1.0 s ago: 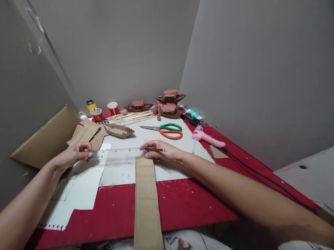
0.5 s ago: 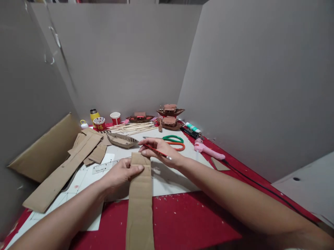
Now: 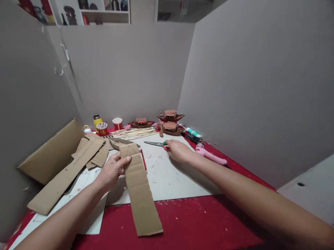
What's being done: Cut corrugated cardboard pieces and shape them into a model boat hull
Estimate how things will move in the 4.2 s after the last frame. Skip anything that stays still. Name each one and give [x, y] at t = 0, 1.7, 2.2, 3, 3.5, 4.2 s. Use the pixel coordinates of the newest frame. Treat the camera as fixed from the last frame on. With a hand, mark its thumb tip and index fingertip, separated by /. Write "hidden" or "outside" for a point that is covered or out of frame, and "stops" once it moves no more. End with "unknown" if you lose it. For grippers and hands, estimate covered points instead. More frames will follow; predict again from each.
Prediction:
long corrugated cardboard strip: [140, 189] [138, 162] [147, 165] [148, 170] [149, 173] [147, 178]
scissors with orange and green handles: hidden hidden [169, 164] [169, 168] [171, 169] [169, 172]
left hand: [132, 158]/[130, 159] [136, 129]/[137, 127] [145, 135]/[144, 132] [147, 137]/[147, 134] [148, 138]/[148, 136] [147, 136]/[147, 137]

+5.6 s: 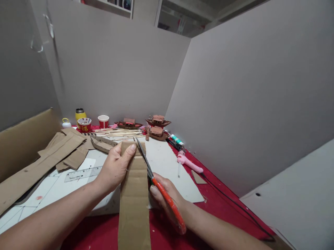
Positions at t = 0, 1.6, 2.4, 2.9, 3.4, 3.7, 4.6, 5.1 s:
long corrugated cardboard strip: [134, 198] [130, 156] [102, 125] [94, 117] [98, 121] [99, 122] [101, 127] [108, 131]
scissors with orange and green handles: [155, 183] [197, 150] [163, 169] [152, 184] stops
left hand: [139, 144]/[141, 146] [142, 161]/[142, 166] [134, 139]/[133, 142] [132, 140]/[132, 139] [135, 142]/[136, 139] [135, 143]/[136, 141] [131, 137]/[130, 131] [137, 145]/[136, 137]
right hand: [147, 187]/[150, 192] [174, 153]/[180, 154] [160, 177]/[153, 177] [155, 201]/[142, 191] [157, 198]/[143, 191] [151, 195]/[147, 192] [148, 191]/[154, 200] [149, 190]/[152, 198]

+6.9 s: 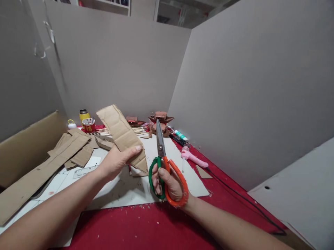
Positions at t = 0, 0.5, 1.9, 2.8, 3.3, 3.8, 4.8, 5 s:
long corrugated cardboard strip: [123, 138] [134, 147] [95, 157] [119, 165] [123, 166] [129, 162] [93, 204] [84, 195]
left hand: [141, 146]/[140, 141] [154, 160]/[154, 164] [115, 173]/[111, 178] [136, 182]/[129, 188] [141, 184]/[131, 201] [141, 178]/[132, 193] [94, 209]/[96, 191] [82, 203]/[81, 187]
right hand: [156, 168]/[153, 173] [153, 176]/[154, 174] [162, 159]/[169, 160] [140, 186]/[139, 187] [144, 186]/[144, 184] [146, 182]/[142, 186] [148, 173]/[145, 176] [145, 177]/[142, 179]

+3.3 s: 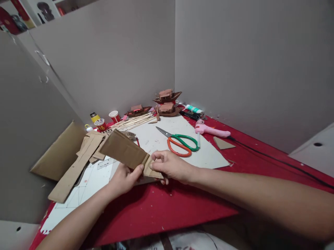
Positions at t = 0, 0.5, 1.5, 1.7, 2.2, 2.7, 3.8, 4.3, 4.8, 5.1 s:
long corrugated cardboard strip: [129, 154] [133, 149] [112, 186] [103, 182] [100, 177] [115, 189] [151, 179] stops
clear plastic ruler: [106, 163] [106, 163] [106, 163] [106, 163] [106, 163] [106, 163] [106, 163] [123, 159] [122, 158] [121, 155]
red pencil: [138, 143] [138, 143] [138, 143] [138, 143] [138, 143] [139, 155] hidden hidden [180, 147] [175, 143]
small triangular cardboard offcut: [153, 156] [153, 156] [154, 157] [154, 154] [153, 125] stops
left hand: [146, 166]/[140, 181] [145, 162]/[141, 175] [111, 190]/[114, 177] [103, 186]/[103, 176] [99, 182]/[100, 171] [116, 189]/[118, 182] [143, 174]/[146, 178] [126, 161]/[127, 156] stops
right hand: [149, 167]/[149, 166] [146, 164]/[147, 168] [157, 156]/[155, 159] [154, 160]/[153, 162] [146, 152]/[142, 154] [141, 153]/[144, 157] unknown

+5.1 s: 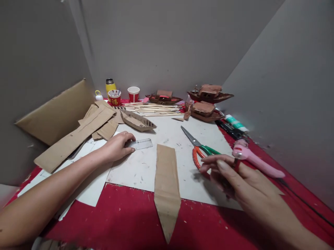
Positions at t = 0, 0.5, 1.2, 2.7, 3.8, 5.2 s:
long corrugated cardboard strip: [167, 187] [167, 187] [167, 187] [167, 187] [167, 187] [164, 197]
clear plastic ruler: [136, 145] [136, 143] [135, 144] [171, 161] [179, 118] [164, 134]
red pencil: [236, 167] [204, 168] [203, 167] [201, 167] [247, 146] [222, 154]
left hand: [135, 149]/[136, 143] [135, 148]/[136, 142] [134, 149]/[136, 142] [159, 170]/[162, 159] [145, 142]/[149, 132] [170, 210]/[172, 176]
right hand: [214, 160]/[203, 162] [201, 171]/[193, 164] [199, 170]/[193, 162] [178, 162]/[179, 173] [228, 133]/[224, 126] [203, 147]/[198, 140]

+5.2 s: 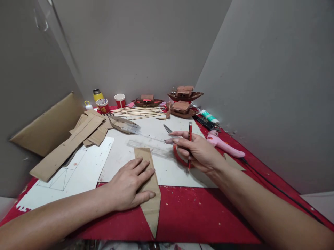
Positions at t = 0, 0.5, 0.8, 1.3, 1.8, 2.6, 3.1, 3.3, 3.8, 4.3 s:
clear plastic ruler: [148, 135] [147, 151] [149, 152] [148, 148] [147, 154] [137, 148] [152, 140] [150, 144] [157, 144] [159, 137]
red pencil: [190, 144] [179, 154] [178, 153] [178, 152] [179, 153] [178, 156] [181, 152] [180, 152] [178, 146] [158, 190]
left hand: [153, 196]/[155, 169] [138, 172]/[144, 160] [136, 157]/[137, 146] [140, 155]/[144, 142] [146, 162]/[146, 171] [140, 152]/[136, 153] [148, 139]/[146, 138] [133, 125]/[134, 120] [140, 142]/[141, 145] [141, 140]/[140, 143]
right hand: [171, 140]/[170, 135] [163, 151]/[162, 147] [161, 150]/[159, 146] [162, 144]/[157, 141] [160, 148]/[157, 148] [163, 145]/[157, 153] [167, 152]/[161, 156] [180, 152]/[168, 149] [180, 143]/[172, 141] [155, 192]/[144, 175]

